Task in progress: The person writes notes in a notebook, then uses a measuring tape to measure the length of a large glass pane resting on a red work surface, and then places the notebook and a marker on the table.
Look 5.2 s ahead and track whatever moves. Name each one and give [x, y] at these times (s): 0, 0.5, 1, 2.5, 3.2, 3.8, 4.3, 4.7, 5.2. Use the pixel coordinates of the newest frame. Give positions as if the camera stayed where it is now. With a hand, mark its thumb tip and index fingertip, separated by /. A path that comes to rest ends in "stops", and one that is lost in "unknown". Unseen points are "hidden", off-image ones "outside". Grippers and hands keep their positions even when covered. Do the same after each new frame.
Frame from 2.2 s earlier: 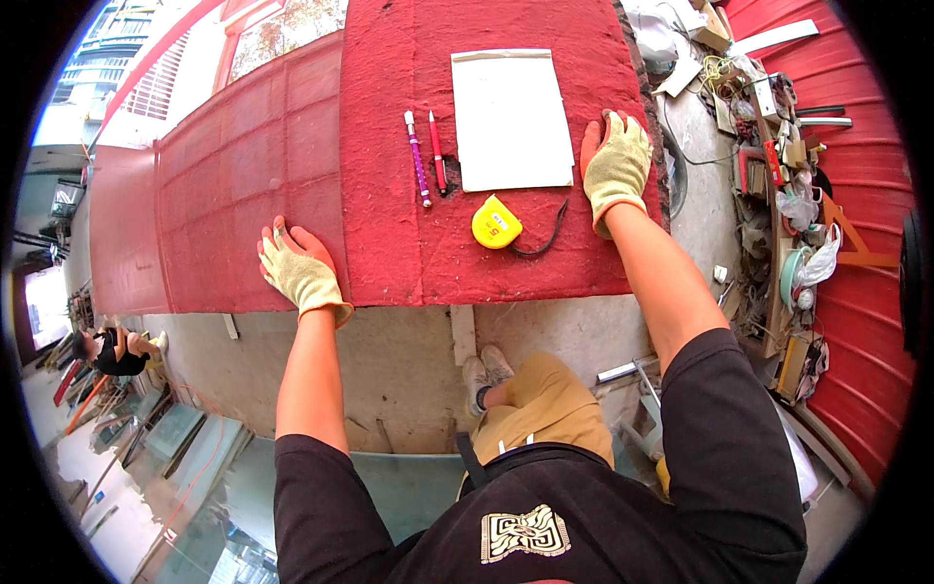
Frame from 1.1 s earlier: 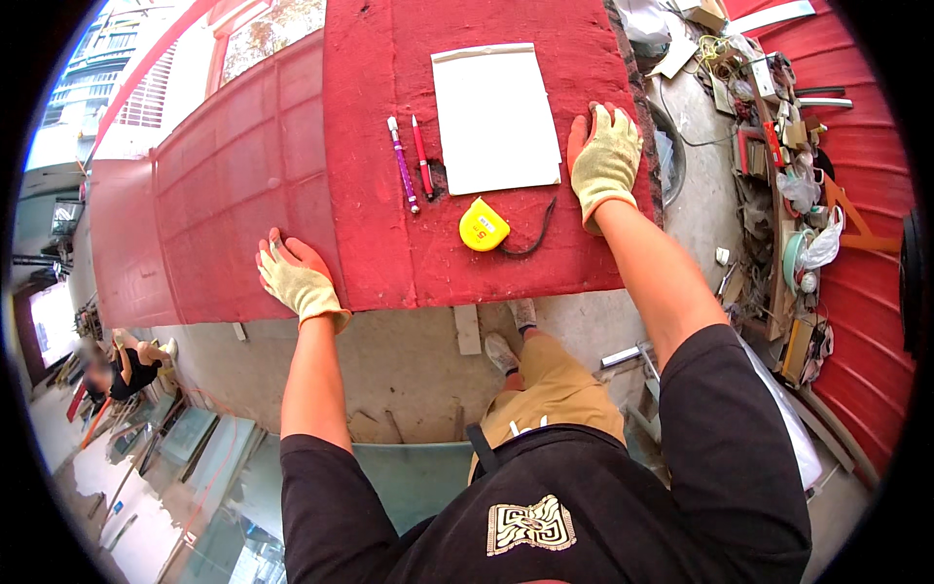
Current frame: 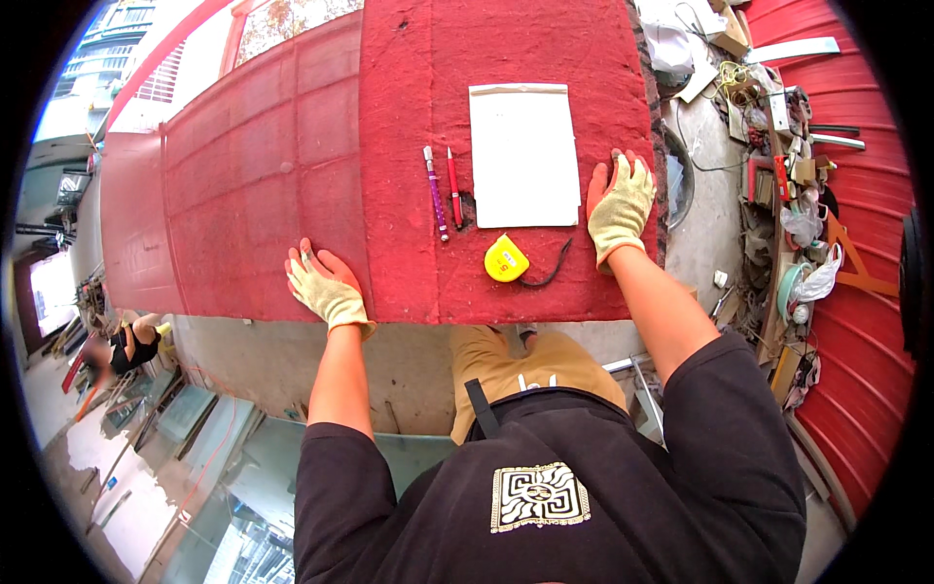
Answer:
left hand: [322, 254]/[305, 241] [323, 252]/[306, 240] [322, 252]/[306, 240] [321, 244]/[309, 235] outside outside outside outside outside
right hand: [604, 168]/[620, 151] [605, 169]/[623, 153] [605, 169]/[621, 152] [597, 167]/[617, 146] [617, 345]/[614, 334] [593, 339]/[592, 334] [609, 365]/[610, 364] [618, 374]/[617, 377] [610, 354]/[607, 354]

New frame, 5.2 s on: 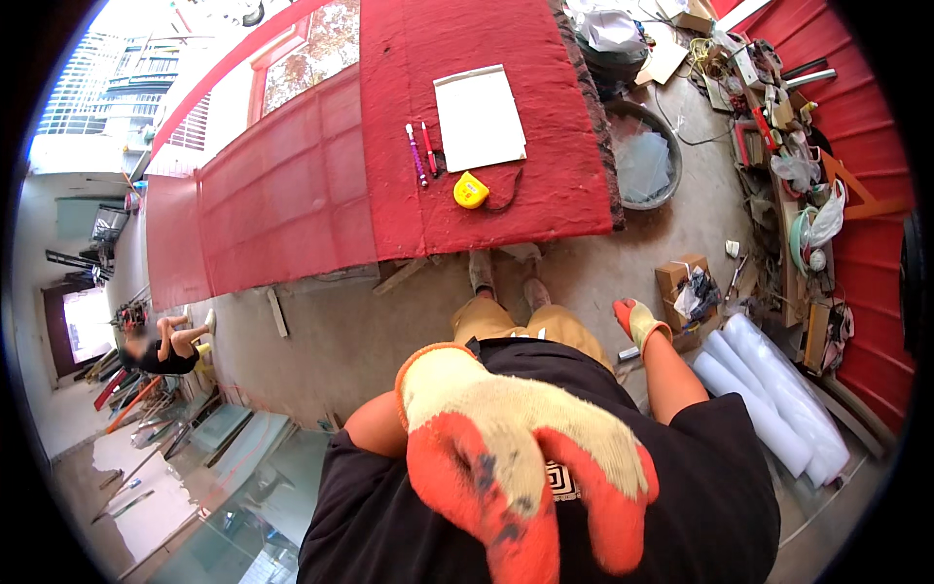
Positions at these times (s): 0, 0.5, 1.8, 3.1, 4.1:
left hand: [431, 501]/[515, 559] [456, 336]/[456, 323] [430, 359]/[430, 354] [440, 345]/[438, 335] [436, 359]/[433, 349]
right hand: [614, 306]/[614, 310] [619, 310]/[620, 318] [616, 312]/[616, 313] [607, 299]/[608, 299] [639, 207]/[634, 214]

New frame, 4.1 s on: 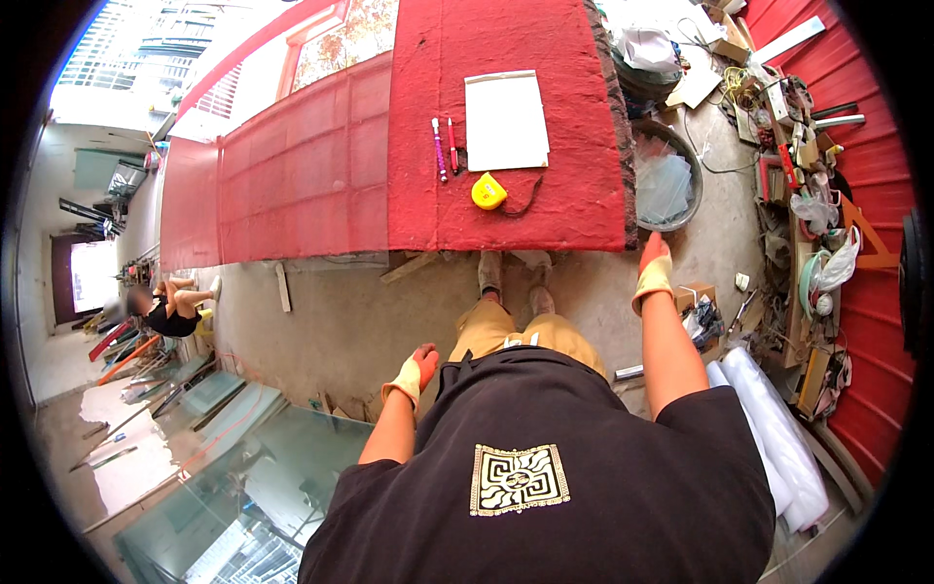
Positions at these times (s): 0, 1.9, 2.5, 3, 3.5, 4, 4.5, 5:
left hand: [434, 354]/[433, 344] [330, 209]/[317, 211] stops
right hand: [655, 230]/[649, 237] [657, 190]/[654, 210] stops

